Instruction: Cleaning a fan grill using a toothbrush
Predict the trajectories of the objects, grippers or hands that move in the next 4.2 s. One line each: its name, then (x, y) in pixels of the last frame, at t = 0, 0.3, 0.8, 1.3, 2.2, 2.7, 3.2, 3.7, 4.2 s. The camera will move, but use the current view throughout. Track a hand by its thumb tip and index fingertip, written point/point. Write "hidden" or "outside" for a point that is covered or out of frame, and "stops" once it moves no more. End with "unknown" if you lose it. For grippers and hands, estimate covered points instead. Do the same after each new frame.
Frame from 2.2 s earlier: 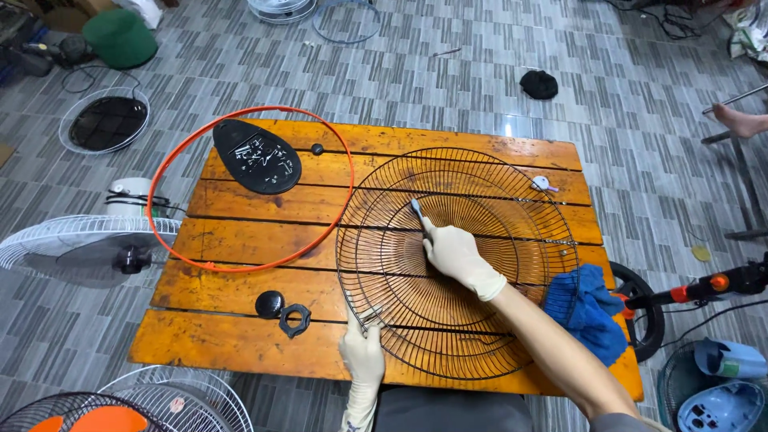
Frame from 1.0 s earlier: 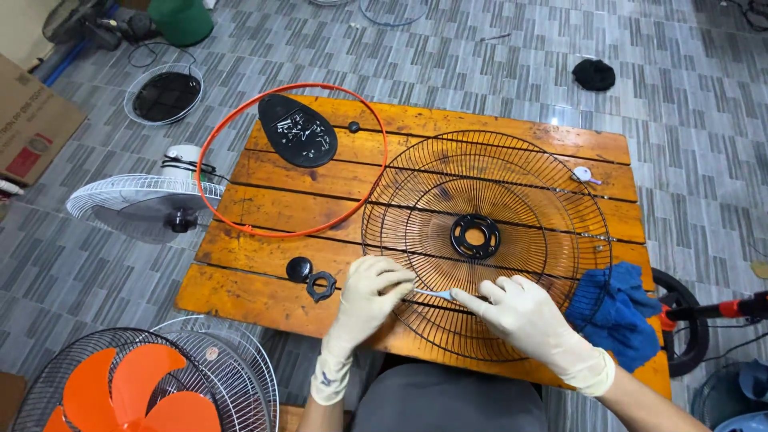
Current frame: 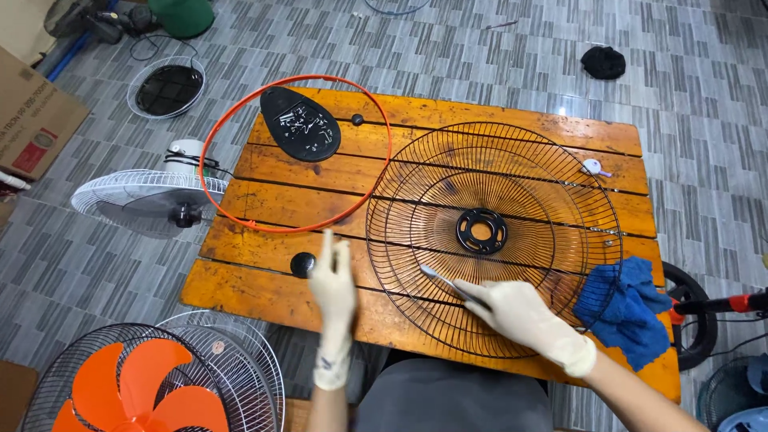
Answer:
light blue toothbrush: (451, 284) (424, 239) (416, 264) (411, 272) (412, 268) (410, 258) stops
left hand: (345, 249)/(333, 232) (386, 269)/(365, 246) (389, 274)/(371, 249) (388, 274)/(372, 250) (388, 271)/(370, 249) stops
right hand: (466, 299)/(458, 283) (436, 257)/(433, 240) (425, 278)/(424, 268) (420, 289)/(420, 282) (424, 284)/(422, 279) (421, 274)/(419, 262) (420, 274)/(418, 263) (416, 274)/(414, 264) (415, 280)/(421, 276)

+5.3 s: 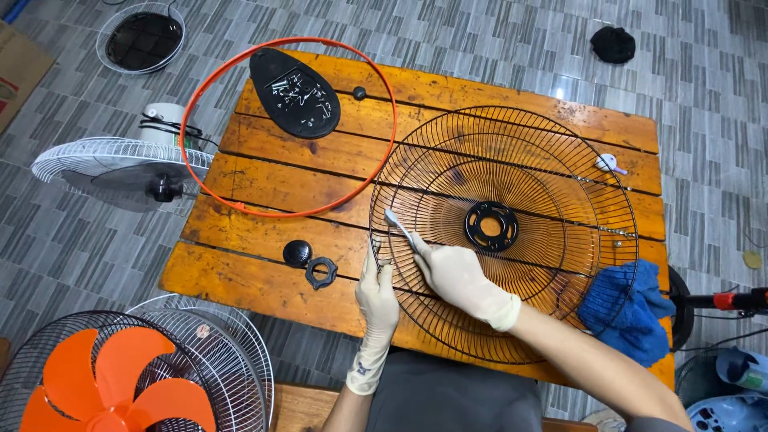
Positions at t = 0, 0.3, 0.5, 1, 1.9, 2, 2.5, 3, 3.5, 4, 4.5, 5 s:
light blue toothbrush: (407, 235) (407, 215) (406, 264) (410, 212) (415, 200) (425, 182) (411, 196) (475, 147) (542, 153) (591, 190) (622, 253) (609, 327)
right hand: (416, 261)/(417, 248) (409, 240)/(416, 235) (414, 288)/(421, 291) (414, 236)/(416, 220) (425, 224)/(421, 204) (433, 210)/(431, 188) (414, 224)/(413, 218) (499, 160)/(481, 143) (569, 170)/(551, 152) (613, 208)/(597, 195) (638, 266)/(646, 279) (638, 355)/(625, 335)

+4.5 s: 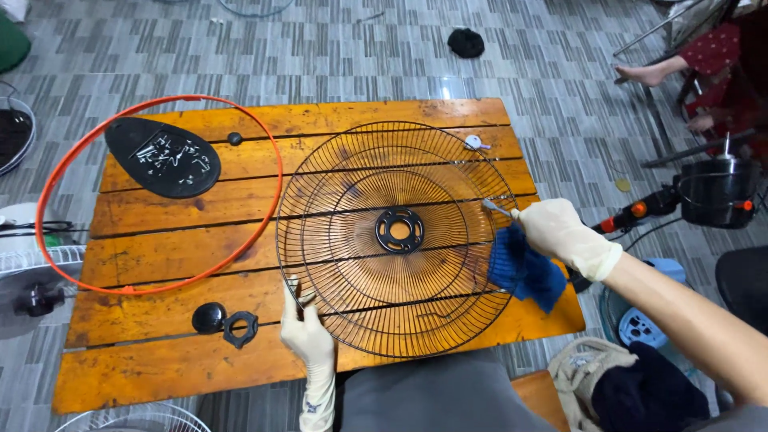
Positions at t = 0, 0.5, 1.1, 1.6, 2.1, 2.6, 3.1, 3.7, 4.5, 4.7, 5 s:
light blue toothbrush: (508, 214) (514, 280) (518, 240) (508, 301) (516, 276) (463, 306) (414, 314) (422, 312) (433, 318) (487, 300) (494, 291)
right hand: (521, 221)/(531, 229) (541, 295)/(528, 282) (524, 243)/(549, 256) (533, 314)/(547, 320) (543, 268)/(540, 269) (478, 290)/(474, 297) (434, 303)/(425, 306) (445, 307)/(435, 309) (458, 313)/(451, 315) (515, 294)/(518, 298) (519, 287)/(521, 294)

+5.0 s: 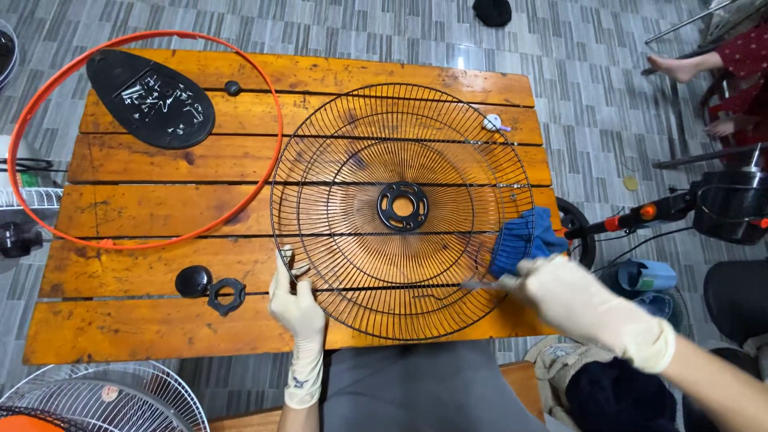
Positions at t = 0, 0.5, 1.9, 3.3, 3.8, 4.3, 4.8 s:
light blue toothbrush: (494, 286) (517, 241) (500, 128) (301, 214) (298, 201) (296, 204) (347, 111)
right hand: (522, 284)/(522, 292) (538, 239)/(524, 238) (510, 133)/(510, 129) (321, 232)/(306, 218) (319, 220)/(312, 210) (315, 224)/(309, 213) (353, 132)/(354, 123)

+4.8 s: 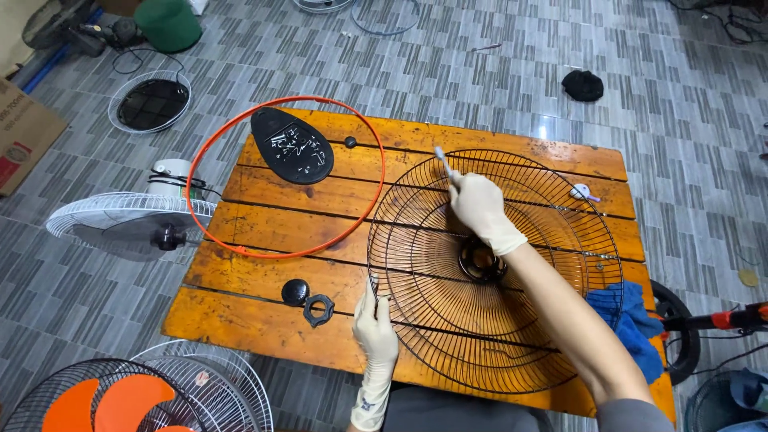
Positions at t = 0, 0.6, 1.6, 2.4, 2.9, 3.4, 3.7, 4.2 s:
light blue toothbrush: (446, 168) (393, 296) (433, 366) (459, 379) (505, 403) (580, 416) (603, 416) (650, 366)
left hand: (382, 299)/(368, 279) (360, 303)/(370, 283) (376, 298)/(370, 277) (384, 297)/(368, 277) (388, 304)/(371, 276) (388, 306)/(374, 277) stops
right hand: (450, 186)/(451, 178) (412, 318)/(407, 306) (445, 386)/(429, 362) (470, 399)/(456, 373) (520, 424)/(500, 394) outside/(580, 408) outside/(603, 406) (668, 389)/(658, 370)

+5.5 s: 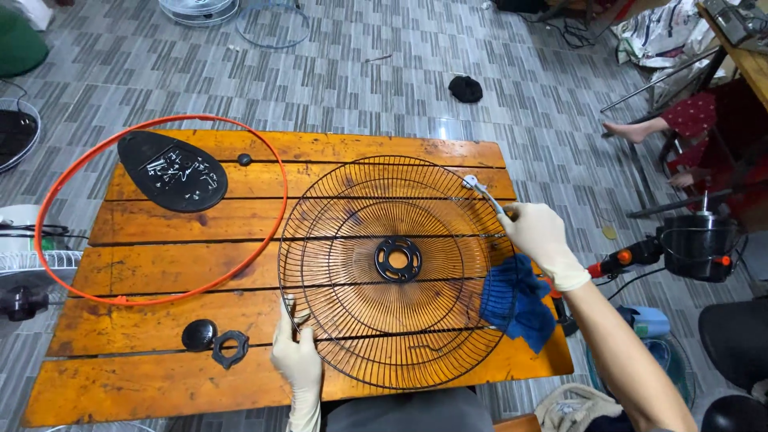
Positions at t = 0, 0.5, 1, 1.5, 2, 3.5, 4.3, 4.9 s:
light blue toothbrush: (492, 202) (420, 170) (310, 220) (329, 191) (480, 198) (372, 365) (315, 225) (333, 330)
left hand: (305, 330)/(281, 301) (306, 331)/(282, 301) (305, 332)/(281, 302) (306, 332)/(282, 302) (307, 331)/(283, 301) (270, 340)/(286, 307) (296, 325)/(281, 305) (280, 332)/(281, 306)
right hand: (497, 213)/(503, 211) (420, 182)/(425, 184) (317, 231)/(324, 234) (339, 200)/(332, 201) (480, 211)/(489, 214) (387, 375)/(378, 360) (326, 235)/(324, 226) (342, 346)/(341, 333)

